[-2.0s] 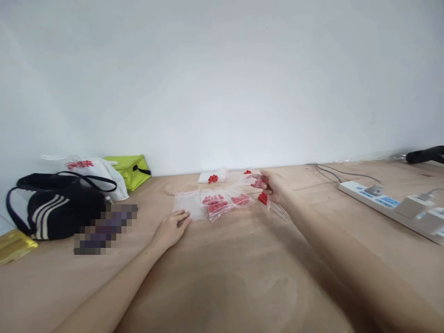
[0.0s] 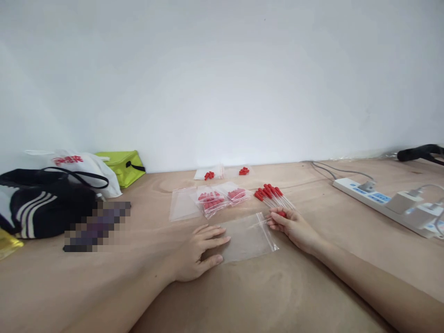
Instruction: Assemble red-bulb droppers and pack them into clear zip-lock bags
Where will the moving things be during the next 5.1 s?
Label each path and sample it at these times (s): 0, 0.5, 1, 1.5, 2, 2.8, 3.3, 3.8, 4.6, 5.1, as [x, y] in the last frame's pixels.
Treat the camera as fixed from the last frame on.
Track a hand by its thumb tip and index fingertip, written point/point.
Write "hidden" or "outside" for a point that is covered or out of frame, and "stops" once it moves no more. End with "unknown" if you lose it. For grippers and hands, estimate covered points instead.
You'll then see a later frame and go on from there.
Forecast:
red-bulb dropper: [268, 220] [255, 231] [245, 236] stops
red-bulb dropper: hidden hidden hidden hidden hidden [266, 208] [269, 209] [287, 215] [247, 228] [243, 230]
right hand: [270, 215]/[272, 213] [263, 232]/[265, 226] [258, 231]/[259, 240] [266, 196]/[269, 199] [263, 196]/[266, 200] [260, 199]/[262, 202] [261, 208]/[264, 208] [299, 216]/[300, 217] [260, 227]/[260, 225] [254, 228]/[257, 227]

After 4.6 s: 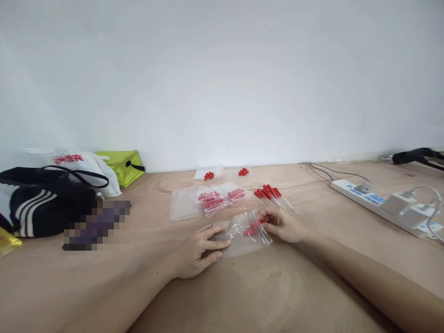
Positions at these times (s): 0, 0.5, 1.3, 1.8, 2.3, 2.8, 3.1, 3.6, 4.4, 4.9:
red-bulb dropper: hidden hidden [273, 197] [280, 206] [256, 219] [242, 225] [241, 226] stops
red-bulb dropper: hidden hidden hidden hidden hidden hidden hidden [266, 199] [278, 209] [259, 216]
right hand: [259, 226]/[259, 224] [254, 228]/[257, 227] [265, 197]/[270, 204] [273, 204]/[285, 189] [259, 219]/[262, 215] [254, 229]/[250, 226] [255, 218]/[262, 223] [260, 199]/[260, 199] [277, 201]/[285, 198] [264, 210]/[268, 212]

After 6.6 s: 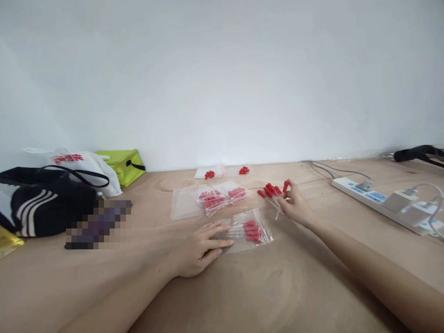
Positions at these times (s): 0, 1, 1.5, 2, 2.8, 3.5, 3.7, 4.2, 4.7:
clear zip-lock bag: [244, 231] [244, 231] [243, 230] [250, 229] [243, 194] [247, 192] stops
clear zip-lock bag: hidden hidden hidden [187, 203] [186, 203] [250, 255] [250, 254] [244, 243] [244, 241]
red-bulb dropper: [282, 198] [244, 220] [239, 222] hidden hidden hidden hidden hidden hidden
red-bulb dropper: hidden hidden hidden hidden hidden hidden [272, 195] [279, 196] [280, 209]
left hand: [219, 250]/[235, 244] [218, 250]/[235, 240] [219, 250]/[235, 239] [210, 230]/[216, 223] [181, 211]/[185, 211] [227, 263]/[237, 261] [227, 252]/[235, 241] [221, 243]/[228, 236] [225, 257]/[232, 238]
right hand: [276, 195]/[285, 180] [252, 219]/[254, 217] [255, 207]/[255, 214] [262, 211]/[265, 218] [253, 187]/[255, 188] [272, 205]/[272, 200] [268, 200]/[270, 195] [275, 199]/[271, 191] [278, 204]/[287, 192]

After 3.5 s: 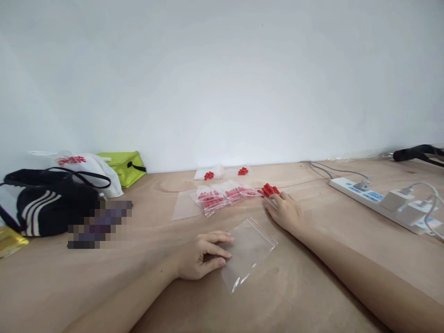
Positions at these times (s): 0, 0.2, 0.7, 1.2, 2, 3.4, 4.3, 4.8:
clear zip-lock bag: [246, 253] [247, 252] [241, 242] [242, 240] [244, 237] stops
red-bulb dropper: hidden [271, 195] [277, 196] [278, 209] [252, 232] [244, 238] stops
red-bulb dropper: hidden hidden hidden hidden hidden [275, 198] [278, 203] [258, 222]
left hand: [225, 261]/[235, 259] [225, 251]/[233, 240] [220, 242]/[227, 235] [223, 256]/[231, 237] [224, 254]/[231, 231] [224, 248]/[231, 239] [222, 247]/[232, 240] [222, 248]/[230, 232]
right hand: [270, 205]/[270, 200] [267, 200]/[268, 195] [274, 199]/[270, 191] [275, 204]/[285, 192] [260, 235]/[261, 231] [270, 203]/[270, 206] [275, 198]/[283, 185] [263, 217]/[265, 216]

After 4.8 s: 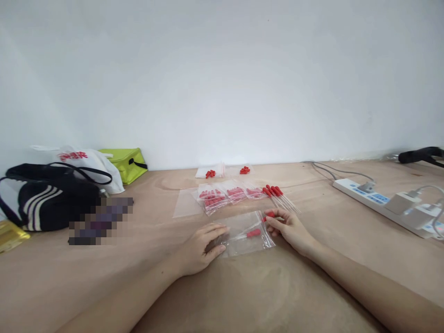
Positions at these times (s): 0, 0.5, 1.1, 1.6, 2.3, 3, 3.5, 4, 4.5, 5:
red-bulb dropper: [260, 222] [246, 234] stops
red-bulb dropper: hidden hidden [276, 194] [278, 194] [266, 213] [244, 229] stops
red-bulb dropper: hidden hidden hidden hidden hidden hidden [276, 196] [274, 190] [280, 209] [284, 209]
right hand: [265, 217]/[267, 216] [256, 231]/[253, 239] [273, 196]/[272, 193] [277, 195]/[278, 184] [270, 207]/[275, 204] [256, 226]/[255, 234] [276, 200]/[275, 197] [276, 197]/[272, 186] [278, 206]/[286, 198] [282, 205]/[291, 199]

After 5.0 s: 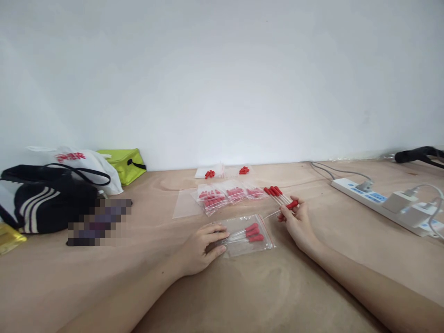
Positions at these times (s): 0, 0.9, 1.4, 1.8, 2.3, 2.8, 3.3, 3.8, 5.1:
red-bulb dropper: [283, 209] [266, 216] [248, 225] [240, 225] [240, 225] [240, 225] [240, 225] hidden hidden
red-bulb dropper: hidden hidden hidden hidden [274, 195] [284, 197] [263, 213] [245, 221] [239, 224]
left hand: [223, 248]/[232, 237] [224, 248]/[232, 235] [223, 248]/[229, 229] [223, 247]/[233, 236] [223, 247]/[232, 235] [222, 247]/[233, 231] stops
right hand: [281, 204]/[290, 199] [277, 206]/[279, 203] [256, 224]/[259, 221] [261, 213]/[259, 218] [275, 199]/[273, 196] [279, 197]/[294, 179] [272, 201]/[270, 200] [254, 218]/[259, 220] [258, 210]/[258, 214]

